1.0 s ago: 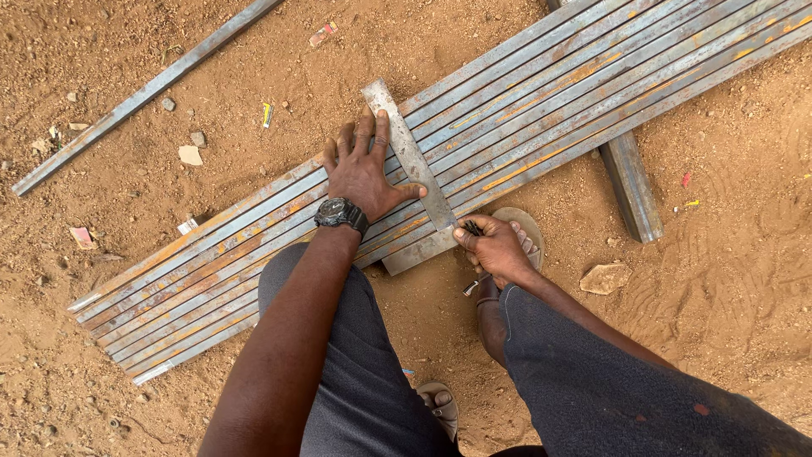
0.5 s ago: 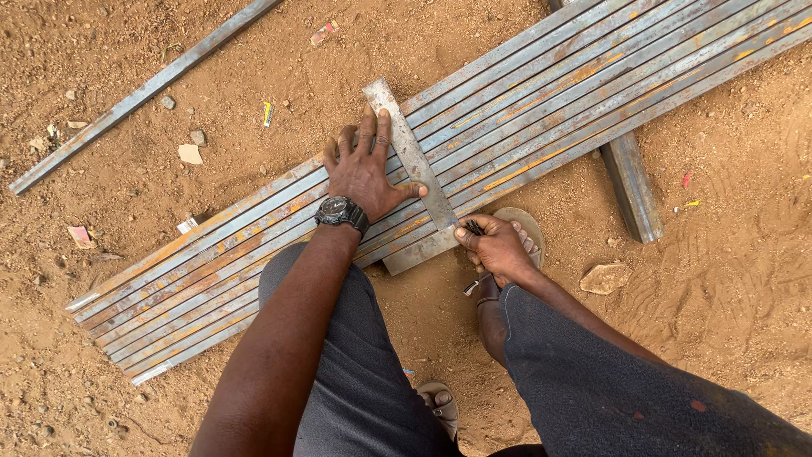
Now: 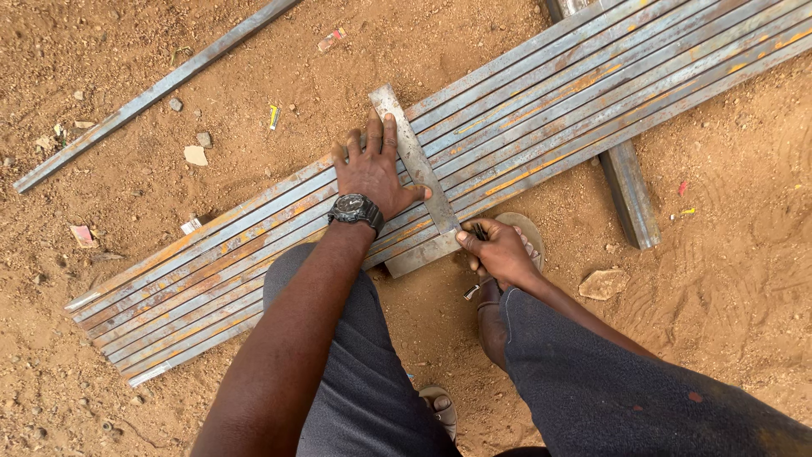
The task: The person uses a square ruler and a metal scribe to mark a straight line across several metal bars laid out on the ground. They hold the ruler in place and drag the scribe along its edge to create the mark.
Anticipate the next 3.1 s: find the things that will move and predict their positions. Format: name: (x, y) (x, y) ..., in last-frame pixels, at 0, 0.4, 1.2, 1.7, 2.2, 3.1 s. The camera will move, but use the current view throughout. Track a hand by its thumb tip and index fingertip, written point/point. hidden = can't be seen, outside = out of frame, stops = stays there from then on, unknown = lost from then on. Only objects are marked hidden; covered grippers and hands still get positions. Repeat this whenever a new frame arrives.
L-shaped metal square ruler: (425, 179) (413, 171) (408, 165) (412, 167) (409, 162) (416, 167)
thin dark metal scribe: (480, 234) (463, 150) (410, 145) (476, 239) (449, 177) (416, 148)
left hand: (430, 198)/(388, 117) (421, 194)/(376, 116) (416, 191)/(369, 110) (420, 187)/(373, 108) (419, 189)/(373, 108) (425, 191)/(382, 114)
right hand: (460, 240)/(463, 233) (463, 147)/(463, 121) (407, 133)/(401, 114) (459, 213)/(448, 196) (446, 119)/(449, 113) (422, 144)/(415, 136)

